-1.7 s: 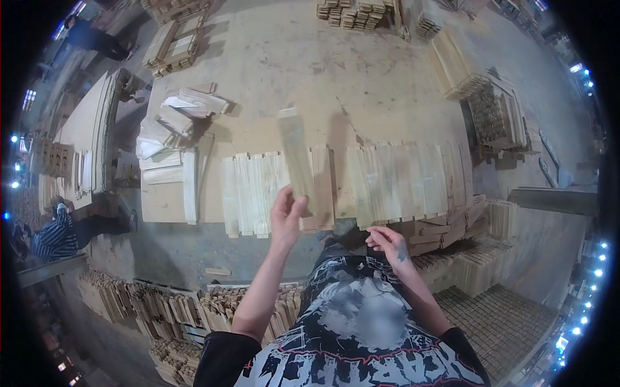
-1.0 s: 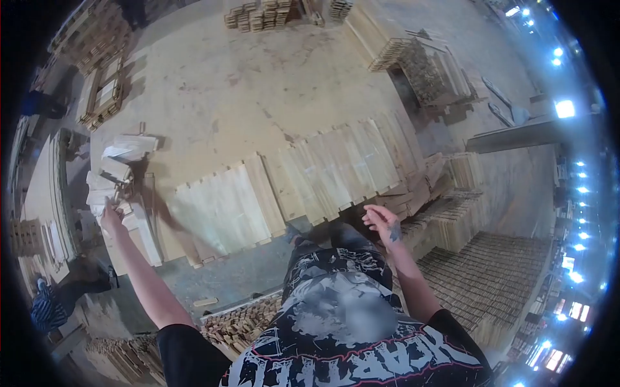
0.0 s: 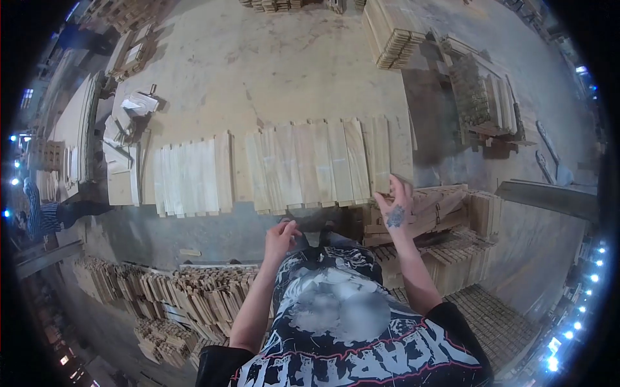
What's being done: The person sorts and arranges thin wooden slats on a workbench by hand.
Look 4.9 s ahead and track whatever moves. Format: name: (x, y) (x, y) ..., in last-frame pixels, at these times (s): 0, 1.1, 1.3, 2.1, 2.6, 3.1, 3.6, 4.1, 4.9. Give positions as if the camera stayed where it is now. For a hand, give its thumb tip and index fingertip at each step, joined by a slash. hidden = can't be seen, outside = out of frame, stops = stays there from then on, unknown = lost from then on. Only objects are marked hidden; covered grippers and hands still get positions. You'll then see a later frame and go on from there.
bunch of tan wooden slats: (312, 164) (313, 164) (316, 165) (321, 162) (317, 177) stops
left hand: (294, 222)/(298, 227) (279, 215)/(285, 215) (279, 222)/(285, 221) (262, 203)/(251, 189) (263, 214)/(252, 199) (277, 210)/(273, 207) (286, 210)/(289, 209) (309, 213)/(304, 206) (331, 227)/(294, 198)
right hand: (378, 195)/(392, 175) (364, 203)/(362, 205) (376, 199)/(373, 200) (394, 185)/(402, 171) (380, 206)/(385, 189) (362, 207)/(373, 196) (349, 208)/(350, 206) (329, 219)/(335, 209) (332, 201)/(313, 206)

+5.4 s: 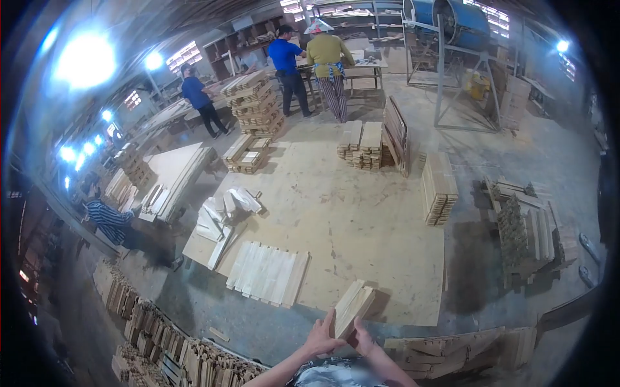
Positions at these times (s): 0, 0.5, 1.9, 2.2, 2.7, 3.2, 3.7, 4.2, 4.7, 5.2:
bunch of tan wooden slats: (353, 309) (271, 287) (255, 214) (258, 167) (260, 150) (254, 149) stops
whitish wooden slat: (220, 249) (220, 249) (220, 249) (220, 249) (220, 249) (220, 249) (220, 249) (228, 240) (200, 220) (210, 228)
left hand: (344, 344)/(330, 309) (220, 298)/(238, 286) (222, 221)/(239, 207) (238, 175)/(241, 164) (255, 153)/(247, 143) (246, 158)/(242, 148) (223, 254)/(224, 249) (226, 256)/(221, 250) (207, 233)/(202, 232) (210, 233)/(202, 236)
right hand: (357, 318)/(340, 316) (241, 291)/(253, 274) (229, 200)/(255, 199) (257, 248)/(282, 241) (256, 279)/(285, 278) (265, 279)/(286, 276) (286, 301)/(297, 296) (307, 303)/(317, 296) (307, 299)/(319, 294) (316, 303)/(327, 298)

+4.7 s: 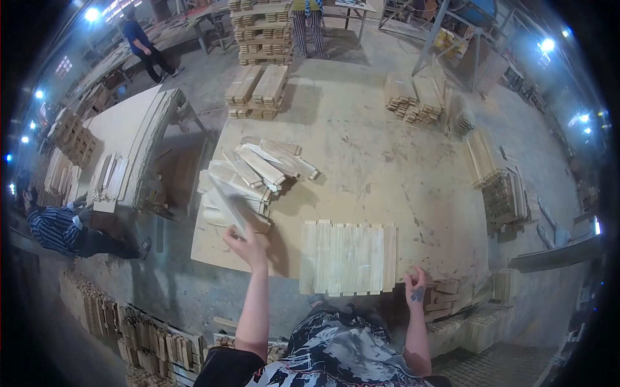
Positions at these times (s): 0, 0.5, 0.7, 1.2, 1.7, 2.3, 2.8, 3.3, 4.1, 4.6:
whitish wooden slat: (229, 206) (237, 212) (243, 204) (257, 214) stops
bunch of tan wooden slats: hidden hidden hidden (479, 160) (479, 160) (482, 154) (474, 164) (463, 227) (464, 228) (462, 234)
left hand: (249, 225)/(236, 225) (241, 220)/(222, 226) (243, 204)/(224, 212) (239, 202)/(224, 211) (412, 177)/(400, 169) (493, 159)/(472, 157) (483, 174)/(466, 172) (471, 250)/(453, 233) (468, 243)/(455, 243) (423, 258)/(410, 247)
right hand: (406, 275)/(413, 267) (406, 276)/(414, 267) (405, 275)/(415, 267) (435, 260)/(435, 257) (496, 189)/(490, 190) (499, 178)/(486, 176) (482, 198)/(473, 197) (475, 235)/(466, 232) (469, 246)/(473, 233) (440, 258)/(444, 241)

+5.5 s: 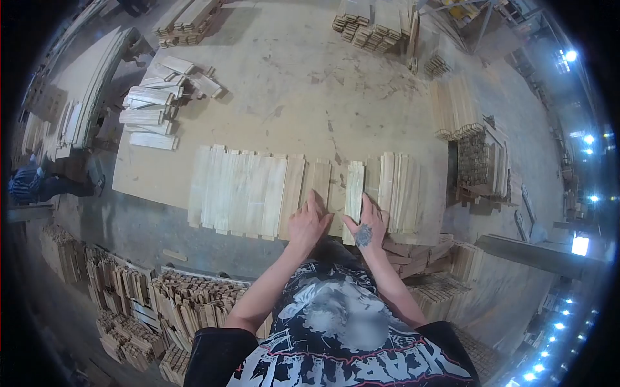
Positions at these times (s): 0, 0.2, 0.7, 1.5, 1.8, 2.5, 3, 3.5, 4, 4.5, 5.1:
bunch of tan wooden slats: (395, 192) (395, 192) (395, 192) (403, 191) (404, 189) (402, 190) (410, 190) (409, 190) (406, 191) (412, 188) (419, 191)
greenish pale wooden slat: (354, 196) (353, 197) (330, 194) (322, 196) (310, 192) stops
left hand: (331, 216)/(310, 190) (330, 216)/(310, 190) (330, 212)/(316, 190) (350, 210)/(353, 189) (339, 204)/(343, 185) (361, 211)/(361, 190) (373, 220)/(377, 197) (368, 217)/(368, 196) (377, 217)/(379, 199) (392, 228)/(400, 206) (395, 223)/(396, 202)
right hand: (345, 218)/(366, 194) (345, 217)/(365, 193) (339, 218)/(345, 196) (383, 216)/(397, 193) (384, 215)/(399, 191) (377, 211)/(386, 197) (386, 219)/(392, 207) (392, 213)/(402, 195) (385, 218)/(396, 201) (405, 222)/(411, 212) (419, 214)/(432, 202)

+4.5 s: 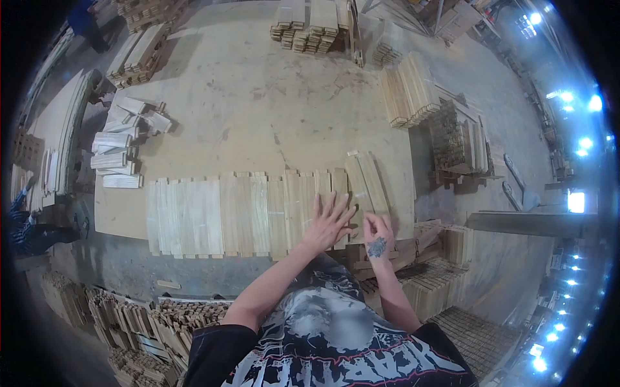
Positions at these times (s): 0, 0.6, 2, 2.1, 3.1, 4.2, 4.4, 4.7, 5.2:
bunch of tan wooden slats: (366, 186) (375, 188) (407, 189) (405, 189) (397, 196) (306, 212) stops
pair of pale wooden slats: hidden (366, 188) (374, 190) (373, 190) (369, 192) (366, 200) (366, 200) (365, 202) (364, 209)
left hand: (351, 230)/(355, 207) (354, 225)/(351, 203) (370, 218)/(380, 195) (370, 214)/(370, 187) (377, 188)/(380, 171) (329, 240)/(331, 228) (300, 244)/(301, 235) (240, 256)/(243, 247) (245, 274)/(246, 267)
right hand: (364, 222)/(370, 211) (381, 210)/(394, 195) (407, 199)/(425, 185) (407, 199)/(425, 185) (405, 207)/(418, 196) (399, 213)/(412, 200) (391, 223)/(402, 212) (358, 226)/(385, 212) (356, 238)/(382, 224)

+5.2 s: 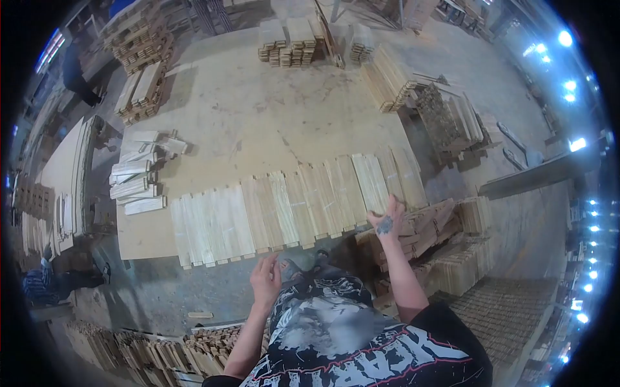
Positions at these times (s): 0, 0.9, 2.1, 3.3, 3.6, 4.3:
pair of pale wooden slats: (372, 187) (378, 204) (164, 230) (178, 237) stops
left hand: (276, 264)/(277, 256) (361, 244)/(357, 241) (169, 252)/(168, 249) (177, 259)/(169, 246) (179, 259)/(170, 246) (182, 263)/(184, 262)
right hand: (372, 214)/(392, 195) (392, 228)/(388, 226) (254, 258)/(260, 259) (274, 251)/(278, 251) (271, 252)/(280, 245) (251, 257)/(259, 256)

